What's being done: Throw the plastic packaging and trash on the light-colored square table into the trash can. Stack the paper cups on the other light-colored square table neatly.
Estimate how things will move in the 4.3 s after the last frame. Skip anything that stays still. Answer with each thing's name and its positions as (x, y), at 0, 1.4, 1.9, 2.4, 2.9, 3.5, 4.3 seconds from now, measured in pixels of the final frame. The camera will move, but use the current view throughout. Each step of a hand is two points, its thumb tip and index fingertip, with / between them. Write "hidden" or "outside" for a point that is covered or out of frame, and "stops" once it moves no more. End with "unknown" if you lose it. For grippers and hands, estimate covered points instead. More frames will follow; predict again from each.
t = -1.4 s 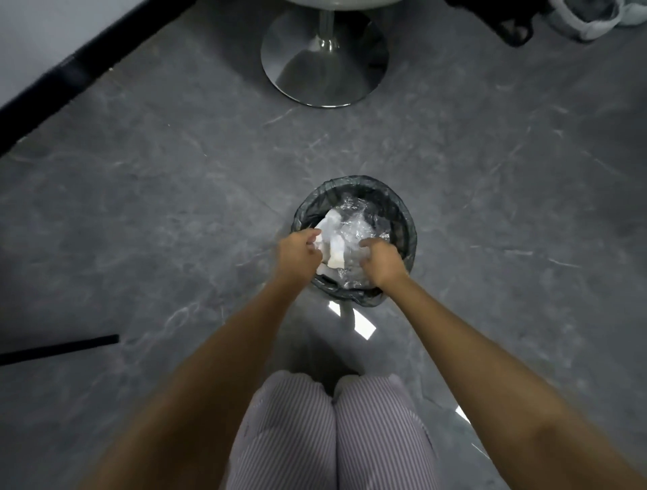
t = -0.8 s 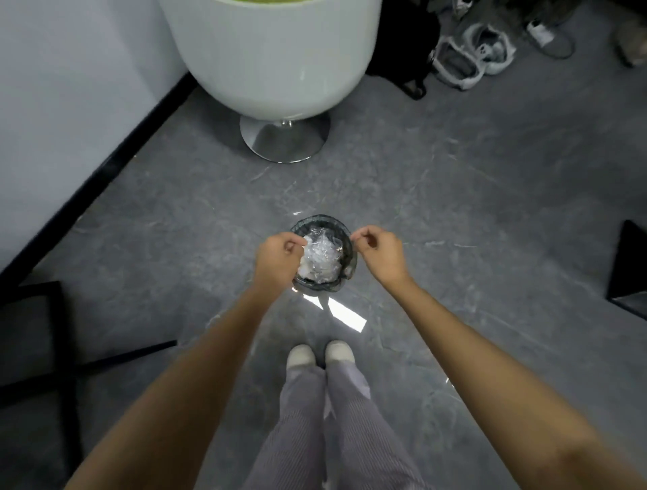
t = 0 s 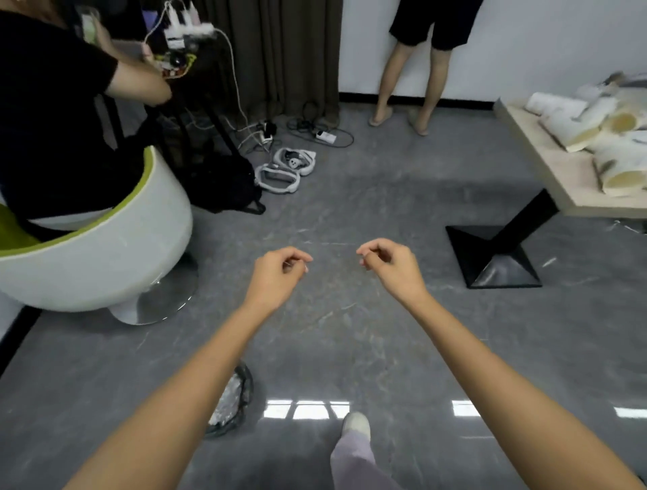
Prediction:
white paper cup with green logo: hidden (564, 128) (564, 128) (564, 128) (564, 128) (564, 128) (577, 120)
left hand: (294, 266)/(309, 263) (498, 102)/(513, 96) (546, 86)/(559, 83) (566, 92)/(576, 91) (560, 113)/(583, 104) (552, 119)/(581, 107) (557, 106)/(584, 91)
right hand: (366, 255)/(359, 255) (554, 110)/(548, 108) (582, 102)/(579, 96) (596, 105)/(592, 99) (598, 107)/(595, 101) (595, 120)/(594, 112) (600, 121)/(610, 116)

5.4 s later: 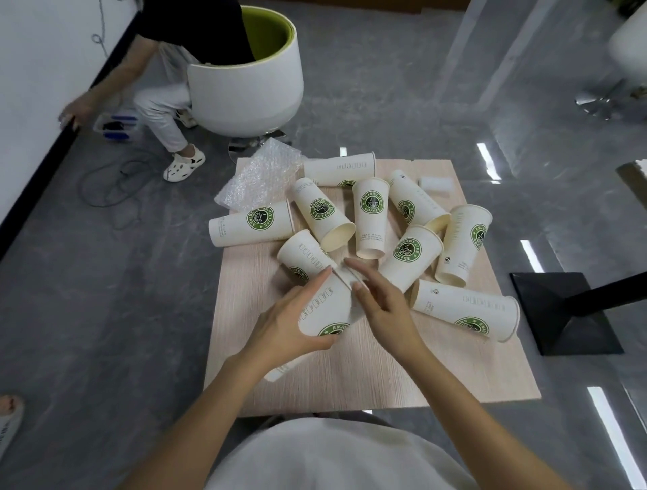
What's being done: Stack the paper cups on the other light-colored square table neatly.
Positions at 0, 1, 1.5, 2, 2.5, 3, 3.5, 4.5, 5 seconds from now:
white paper cup with green logo: (311, 323) (268, 306) (243, 305) (246, 307) (242, 319) (265, 327) (279, 328) (287, 323) (253, 299)
white paper cup with green logo: (342, 277) (293, 262) (264, 260) (264, 261) (263, 272) (294, 284) (312, 287) hidden hidden
white paper cup with green logo: (308, 257) (308, 257) (308, 257) (322, 295) (322, 286) (344, 244) (321, 276) (310, 271) (280, 250)
left hand: (338, 336)/(326, 265) (298, 308)/(264, 252) (265, 306)/(231, 255) (266, 307)/(231, 255) (263, 319)/(231, 263) (288, 336)/(267, 271) (301, 341)/(283, 272) (313, 330)/(290, 263) (281, 304)/(251, 244)
right hand: (352, 284)/(343, 263) (328, 250)/(319, 239) (289, 241)/(279, 229) (290, 258)/(286, 261) (323, 236)/(318, 237) (391, 201)/(379, 193) (341, 252)/(329, 247) (313, 271)/(301, 258) (301, 230)/(294, 225)

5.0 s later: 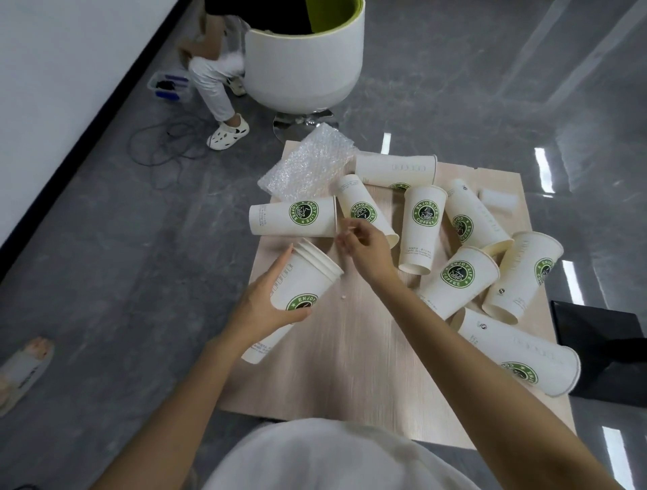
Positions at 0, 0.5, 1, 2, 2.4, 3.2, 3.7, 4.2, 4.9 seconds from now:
white paper cup with green logo: (287, 303) (265, 298) (261, 305) (290, 315) (303, 318) (315, 314) (315, 307) (298, 297) (284, 302)
white paper cup with green logo: (322, 256) (291, 244) (286, 251) (333, 276) (353, 285) hidden hidden hidden hidden
white paper cup with green logo: (293, 217) (290, 216) (284, 217) (365, 258) (360, 271) (353, 261) (354, 259) (335, 246) (319, 249)
left hand: (315, 313)/(293, 244) (290, 306)/(267, 241) (285, 312)/(260, 247) (316, 329)/(303, 256) (328, 338)/(318, 261) (341, 326)/(324, 252) (339, 314)/(317, 248) (324, 302)/(302, 241) (307, 306)/(286, 244)
right hand: (346, 235)/(339, 227) (319, 215)/(329, 194) (317, 220)/(316, 198) (410, 234)/(403, 214) (380, 250)/(369, 235) (353, 264)/(342, 250) (392, 251)/(385, 238) (370, 230)/(379, 219) (396, 236)/(397, 217)

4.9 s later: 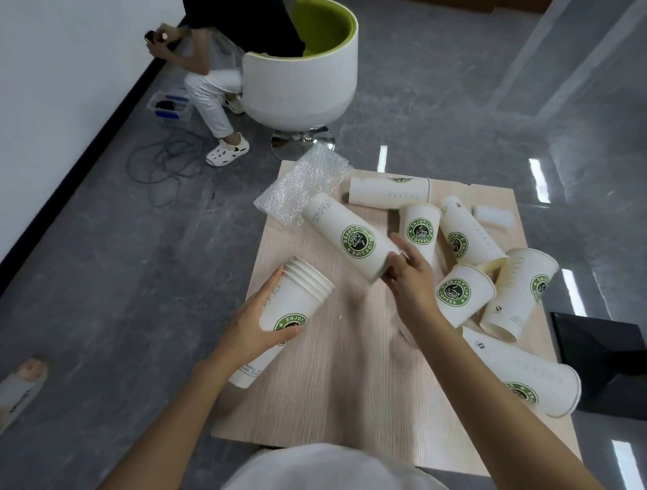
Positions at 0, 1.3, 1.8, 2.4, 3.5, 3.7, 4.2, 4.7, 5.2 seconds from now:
white paper cup with green logo: (279, 324) (311, 351) (318, 350) (333, 345) (343, 331) (338, 332) (322, 338) (329, 351) (340, 363)
white paper cup with green logo: (314, 271) (364, 308) hidden hidden hidden hidden hidden hidden hidden
white paper cup with green logo: (351, 237) (373, 297) (373, 301) (381, 295) (395, 286) (390, 286) (375, 294) (393, 311) hidden
white paper cup with green logo: (454, 299) (454, 299) (454, 299) (454, 299) (441, 308) (440, 310) (453, 286) (412, 298) (408, 310)
left hand: (303, 328)/(281, 265) (333, 365)/(327, 289) (343, 364)/(336, 291) (362, 358)/(350, 283) (369, 340)/(358, 274) (362, 341)/(353, 275) (346, 350)/(343, 281) (357, 365)/(356, 290) (369, 378)/(370, 305)
right hand: (391, 256)/(391, 236) (387, 289)/(380, 269) (370, 302)/(361, 283) (392, 290)/(382, 278) (479, 277)/(465, 268) (478, 278)/(465, 270) (511, 264)/(501, 249) (449, 280)/(437, 265) (426, 304)/(414, 288)

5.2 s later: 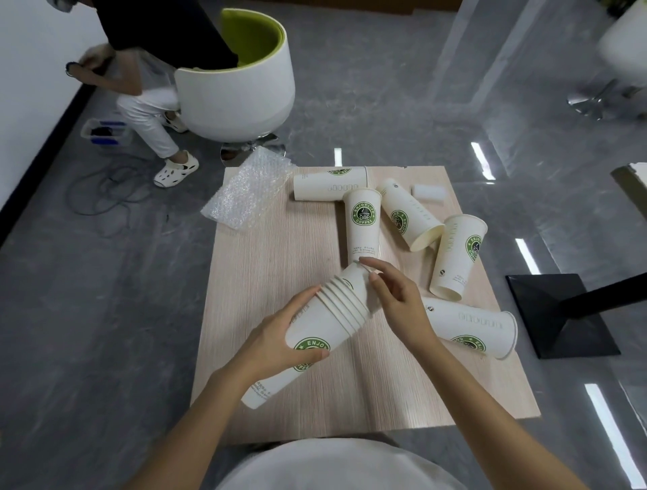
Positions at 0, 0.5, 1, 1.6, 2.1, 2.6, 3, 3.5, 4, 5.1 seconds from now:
white paper cup with green logo: (299, 346) (308, 343) (336, 338) (356, 338) (346, 343) (328, 345) (331, 350) (332, 352) (333, 338) (284, 280)
white paper cup with green logo: (355, 284) (357, 285) (389, 283) (422, 298) (411, 302) (398, 308) (404, 315) hidden hidden hidden
white paper cup with green logo: (467, 327) (467, 327) (467, 327) (467, 327) (458, 324) (455, 309) (425, 309) (400, 300) (392, 284) (328, 226)
left hand: (329, 354)/(320, 286) (337, 351)/(325, 284) (365, 347)/(358, 278) (385, 354)/(383, 283) (374, 357)/(376, 288) (358, 361)/(361, 291) (360, 367)/(366, 294) (362, 365)/(362, 292) (365, 347)/(360, 279) (314, 277)/(298, 227)
right hand: (370, 276)/(358, 262) (362, 287)/(352, 274) (394, 284)/(384, 273) (520, 309)/(509, 298) (506, 330)/(500, 313) (513, 310)/(503, 292) (458, 295)/(446, 278) (411, 300)/(402, 282) (394, 287)/(388, 270) (379, 187)/(370, 183)

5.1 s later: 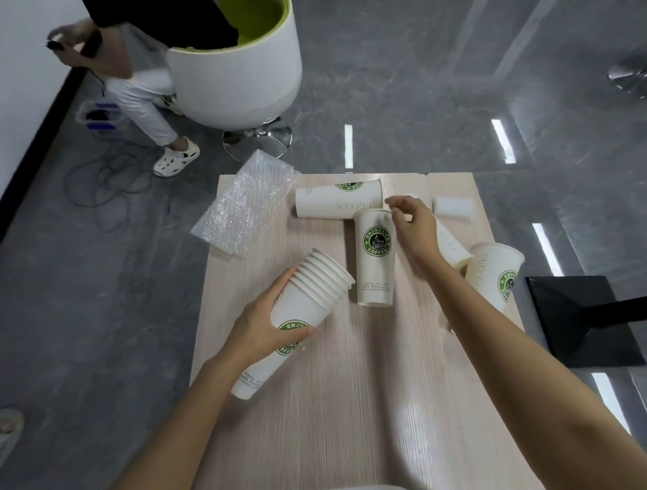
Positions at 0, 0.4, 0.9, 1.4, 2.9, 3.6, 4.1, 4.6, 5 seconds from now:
white paper cup with green logo: (281, 334) (275, 334) (268, 344) (264, 365) (282, 396) (289, 381) (289, 361) (284, 338) (276, 337)
white paper cup with green logo: (335, 265) (328, 267) (322, 274) (324, 290) hidden hidden hidden hidden hidden
white paper cup with green logo: (375, 257) (373, 269) (369, 284) (395, 288) (360, 312) (353, 297) (354, 283) (344, 264) (335, 262)
white paper cup with green logo: (339, 199) (339, 199) (339, 199) (339, 199) (339, 199) (339, 199) (339, 199) (339, 199) (338, 221)
left hand: (317, 332)/(298, 265) (310, 333)/(292, 266) (306, 341)/(286, 274) (302, 367)/(287, 291) (323, 401)/(311, 316) (336, 374)/(319, 299) (336, 353)/(316, 279) (328, 327)/(308, 260) (317, 324)/(297, 261)
right hand: (397, 211)/(386, 204) (386, 222)/(379, 214) (388, 237)/(372, 231) (439, 243)/(424, 232) (368, 313)/(355, 293) (353, 299)/(342, 281) (379, 262)/(367, 254) (393, 217)/(393, 201) (375, 223)/(371, 207)

